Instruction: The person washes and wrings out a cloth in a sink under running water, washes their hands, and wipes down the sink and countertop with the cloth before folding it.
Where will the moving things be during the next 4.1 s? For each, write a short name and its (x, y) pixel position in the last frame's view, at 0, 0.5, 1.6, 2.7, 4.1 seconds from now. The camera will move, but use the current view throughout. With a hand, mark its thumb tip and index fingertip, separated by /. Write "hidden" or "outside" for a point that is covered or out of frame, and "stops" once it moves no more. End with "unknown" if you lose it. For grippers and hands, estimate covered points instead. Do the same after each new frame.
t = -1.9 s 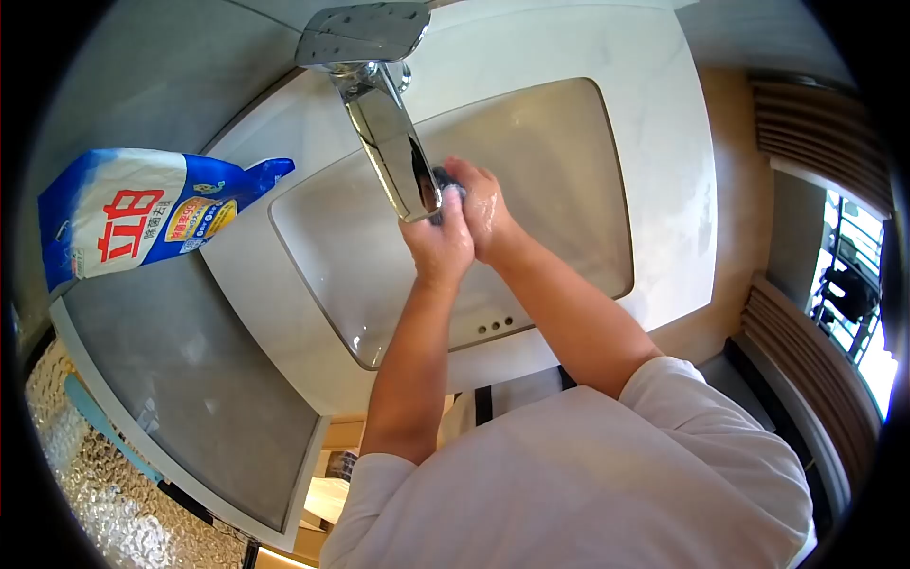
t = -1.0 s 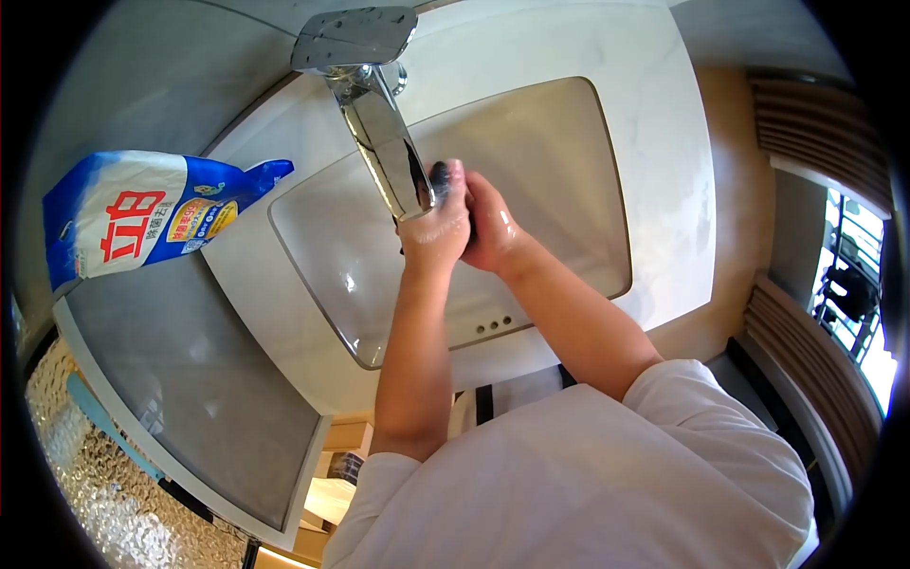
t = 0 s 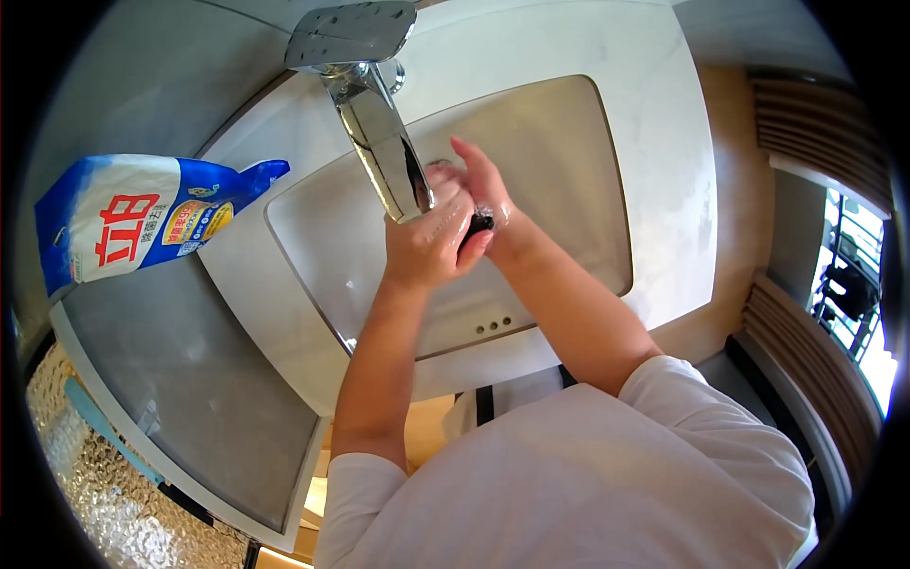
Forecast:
purple and dark gray cloth: (475, 223) (457, 195) (463, 201) (459, 188) (460, 204)
left hand: (490, 225)/(471, 194) (452, 183)/(448, 185) (431, 218)/(400, 189) (448, 174)/(433, 156) (482, 207)/(453, 173)
right hand: (456, 138)/(415, 171) (419, 168)/(406, 182) (512, 153)/(447, 165) (484, 150)/(448, 150) (472, 141)/(424, 173)

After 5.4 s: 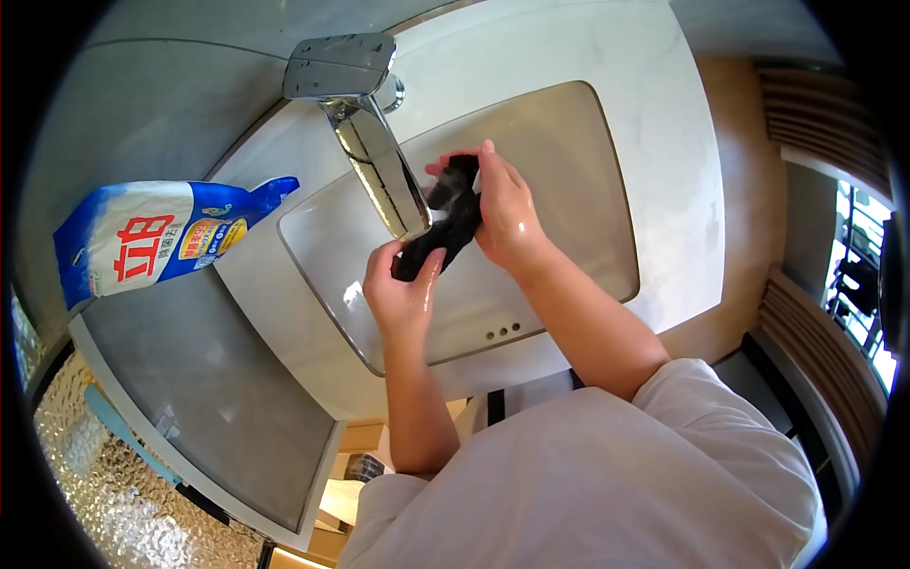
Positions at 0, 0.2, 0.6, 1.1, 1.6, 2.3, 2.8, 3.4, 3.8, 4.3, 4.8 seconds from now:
purple and dark gray cloth: (449, 219) (449, 200) (472, 203) (469, 222) (465, 241) (454, 215) (460, 221) (490, 210) (461, 203) (449, 226) (475, 213)
left hand: (429, 255)/(403, 243) (430, 238)/(417, 210) (430, 161)/(429, 169) (455, 179)/(458, 183) (485, 252)/(462, 211) (430, 190)/(452, 193) (398, 206)/(389, 198) (456, 164)/(454, 156) (457, 177)/(455, 187) (407, 228)/(387, 221) (417, 220)/(413, 209)
right hand: (490, 142)/(445, 164) (493, 143)/(453, 150) (490, 175)/(467, 167) (462, 168)/(420, 180) (467, 153)/(423, 192) (438, 163)/(419, 181) (489, 196)/(480, 181) (525, 216)/(516, 185) (486, 191)/(459, 204) (484, 186)/(460, 179) (501, 215)/(471, 159)

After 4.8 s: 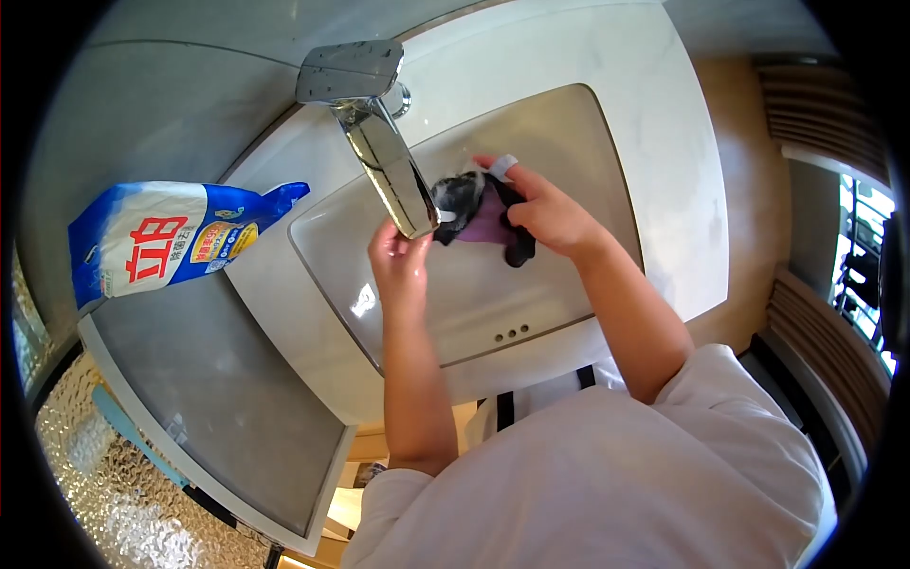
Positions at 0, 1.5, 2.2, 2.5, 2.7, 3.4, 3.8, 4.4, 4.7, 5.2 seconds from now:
purple and dark gray cloth: (482, 215) (469, 208) (465, 213) (463, 224) (456, 204) (467, 233) (461, 225) (478, 209) (473, 215) (467, 219)
left hand: (425, 222)/(421, 212) (451, 171)/(451, 181) (469, 236)/(460, 207) (498, 232)/(454, 168) (450, 183)/(448, 169) (343, 227)/(387, 209) (430, 207)/(472, 173) (427, 181)/(448, 190) (508, 233)/(498, 189) (487, 220)/(473, 204)
right hand: (507, 216)/(477, 162) (487, 175)/(451, 188) (464, 162)/(433, 184) (456, 160)/(427, 196) (448, 171)/(431, 190) (512, 193)/(509, 183) (506, 232)/(485, 210) (502, 188)/(471, 200) (450, 176)/(414, 171) (446, 157)/(429, 182)

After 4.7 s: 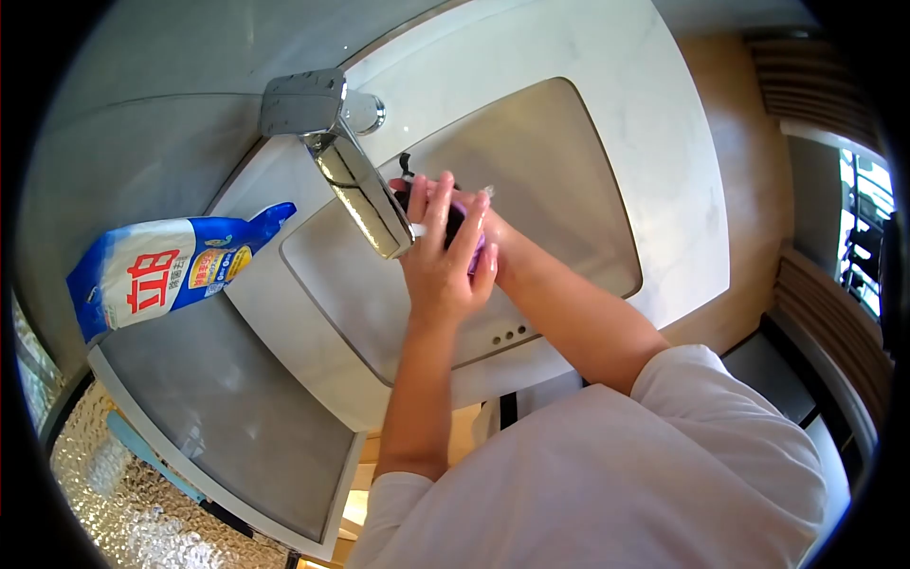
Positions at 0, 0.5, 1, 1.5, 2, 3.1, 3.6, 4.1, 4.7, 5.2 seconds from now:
purple and dark gray cloth: (455, 225) (451, 227) (433, 216) (449, 248) (461, 258) (478, 196) (482, 194) (459, 206) (446, 206) (438, 227)
left hand: (492, 240)/(478, 196) (469, 229)/(456, 212) (382, 211)/(396, 203) (386, 240)/(423, 208) (449, 201)/(454, 215) (349, 282)/(337, 258) (437, 219)/(422, 215) (372, 242)/(360, 240) (361, 271)/(358, 248) (343, 258)/(332, 247)
right hand: (429, 186)/(394, 183) (427, 165)/(411, 193) (422, 202)/(424, 202) (442, 225)/(428, 221) (476, 304)/(470, 289) (550, 195)/(528, 162) (545, 199)/(524, 183) (551, 192)/(544, 174) (554, 173)/(539, 152) (524, 155)/(523, 147)

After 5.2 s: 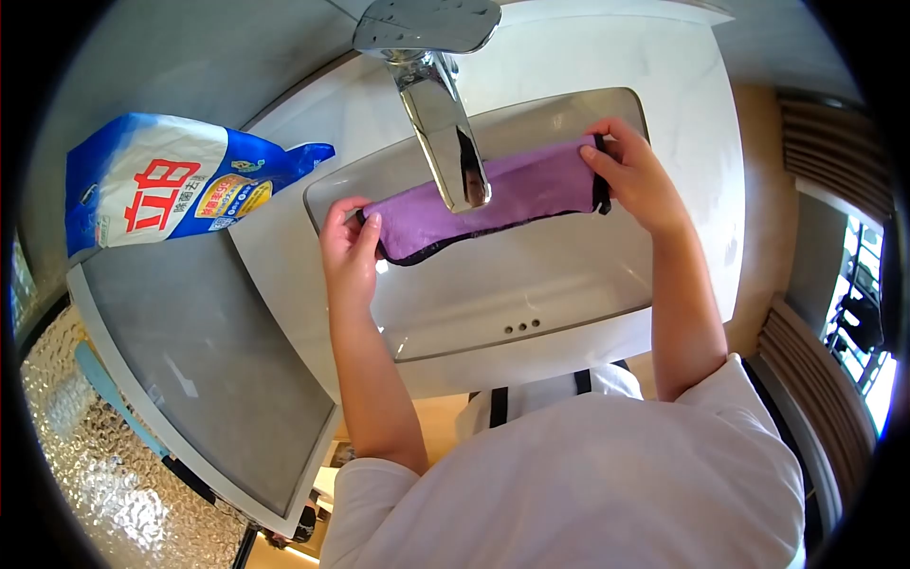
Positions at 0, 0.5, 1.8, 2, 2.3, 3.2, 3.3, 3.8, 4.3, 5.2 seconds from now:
purple and dark gray cloth: (486, 201) (480, 196) (493, 200) (489, 204) (488, 211) (518, 244) (519, 241) (515, 233) (512, 224) (500, 212)
left hand: (377, 214)/(365, 201) (438, 216)/(410, 181) (433, 211)/(446, 180) (426, 211)/(438, 181) (461, 221)/(450, 173) (434, 167)/(461, 175) (451, 165)/(470, 180) (451, 154)/(481, 179) (425, 183)/(475, 166) (471, 152)/(477, 159)
right hand: (585, 150)/(583, 143) (528, 193)/(526, 160) (540, 191)/(528, 169) (546, 191)/(538, 173) (509, 229)/(497, 188) (531, 213)/(489, 214) (527, 213)/(508, 226) (497, 219)/(506, 197) (498, 211)/(489, 238) (500, 225)/(514, 217)

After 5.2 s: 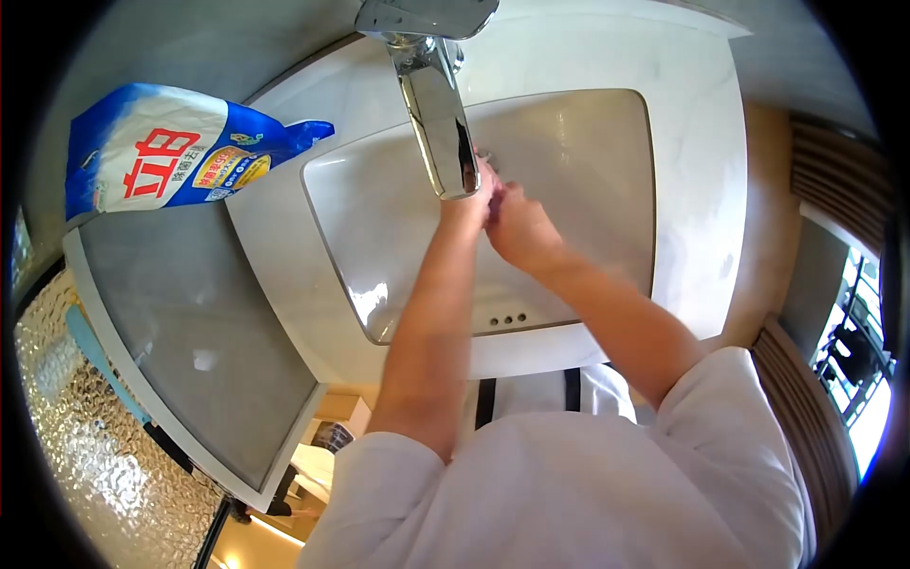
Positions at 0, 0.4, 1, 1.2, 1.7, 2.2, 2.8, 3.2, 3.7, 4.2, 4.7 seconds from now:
purple and dark gray cloth: (495, 203) (480, 221) (513, 271) (508, 277) (457, 276) (442, 285) (449, 280) (460, 217) (456, 254) (448, 346) (412, 430)
chrome faucet lever: (427, 13) (427, 13) (427, 13) (450, 17) stops
left hand: (472, 141)/(477, 149) (443, 179)/(449, 176) (466, 145)/(447, 76) (531, 118)/(508, 34) (445, 185)/(526, 162) (381, 255)/(395, 202) (414, 189)/(442, 205) (427, 194)/(436, 198) (442, 197)/(443, 210) (317, 306)/(296, 314) (291, 333)/(361, 392)
right hand: (495, 216)/(509, 210) (478, 240)/(501, 224) (529, 234)/(495, 276) (520, 235)/(477, 272) (503, 268)/(492, 297) (464, 286)/(465, 308) (445, 299)/(474, 294) (465, 224)/(479, 212) (459, 270)/(480, 252) (456, 302)/(473, 360) (427, 467)/(475, 446)

